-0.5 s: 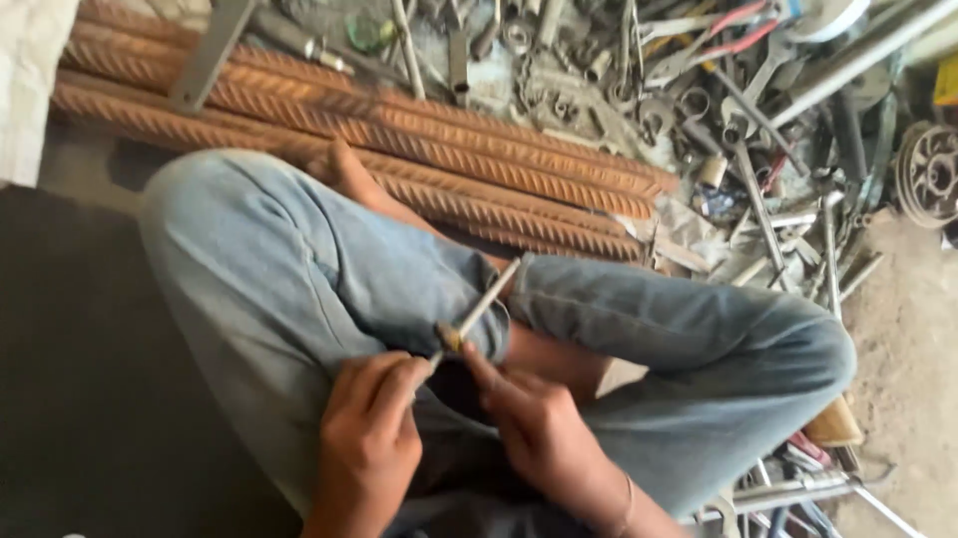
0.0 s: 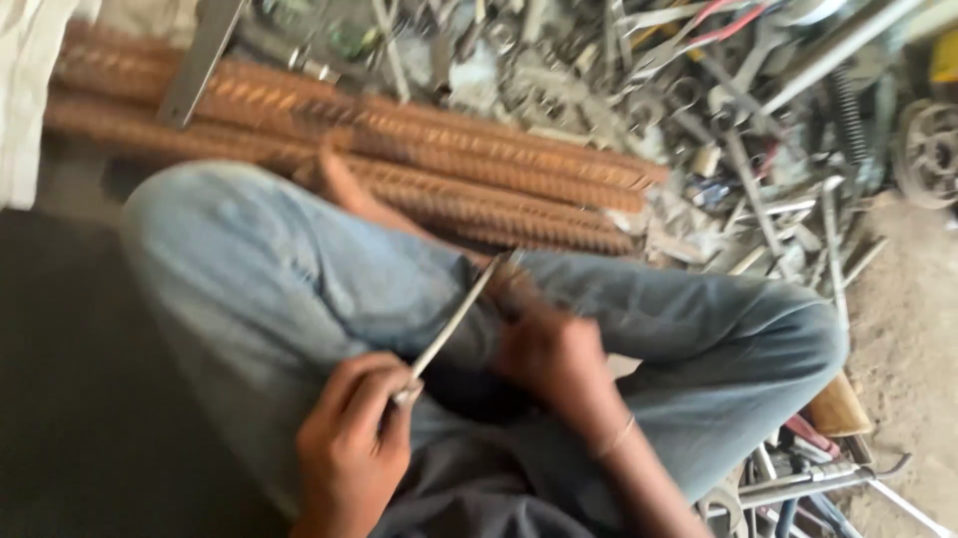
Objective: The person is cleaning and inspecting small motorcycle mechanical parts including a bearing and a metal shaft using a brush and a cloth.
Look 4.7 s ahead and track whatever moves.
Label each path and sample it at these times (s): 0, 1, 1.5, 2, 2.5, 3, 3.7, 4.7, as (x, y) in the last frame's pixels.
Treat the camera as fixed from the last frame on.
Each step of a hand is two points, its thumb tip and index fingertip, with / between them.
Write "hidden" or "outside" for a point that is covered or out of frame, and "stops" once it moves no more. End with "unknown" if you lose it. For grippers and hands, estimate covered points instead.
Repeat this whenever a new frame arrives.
small yellow-handled brush: (509, 278) hidden hidden (575, 311) (549, 313) (536, 305) (523, 316) (529, 339)
round steel ball bearing: hidden (517, 35) (531, 54) (551, 80) (573, 259) (549, 281) (530, 276) (528, 268)
left hand: (401, 377)/(401, 373) (759, 410)/(761, 391) (470, 68)/(489, 50) (532, 123)/(534, 87) (536, 311)/(561, 244) (520, 313)/(538, 254) (518, 321)/(523, 268) (541, 326)/(516, 250)

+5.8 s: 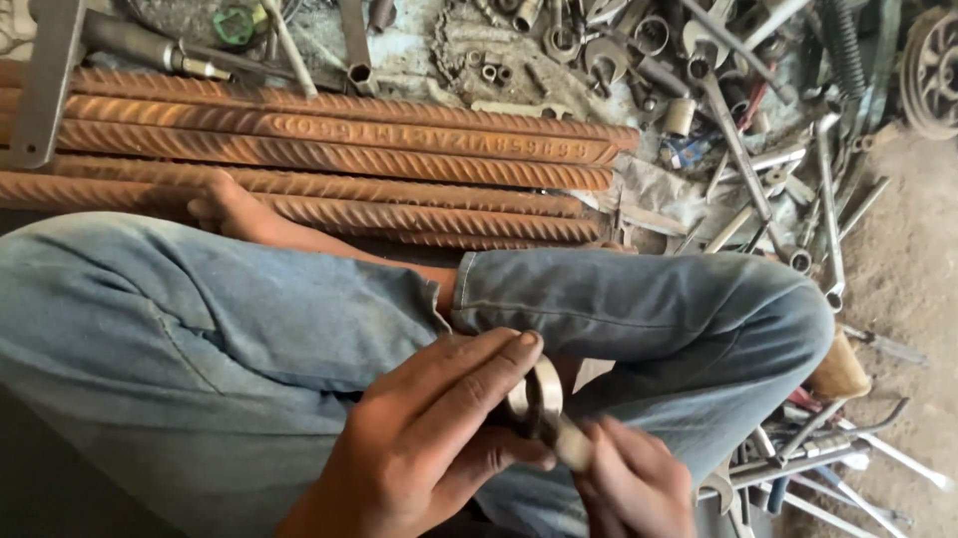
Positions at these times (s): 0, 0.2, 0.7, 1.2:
small yellow-handled brush: (570, 442) (589, 352) (605, 381) (556, 370)
round steel ball bearing: (534, 395) (527, 401) (479, 363) (486, 391)
left hand: (545, 446)/(523, 335) (542, 450)/(517, 337) (492, 399)/(488, 331) (486, 450)/(471, 381)
right hand: (612, 448)/(599, 430) (599, 410)/(607, 356) (612, 442)/(635, 379) (571, 430)/(581, 364)

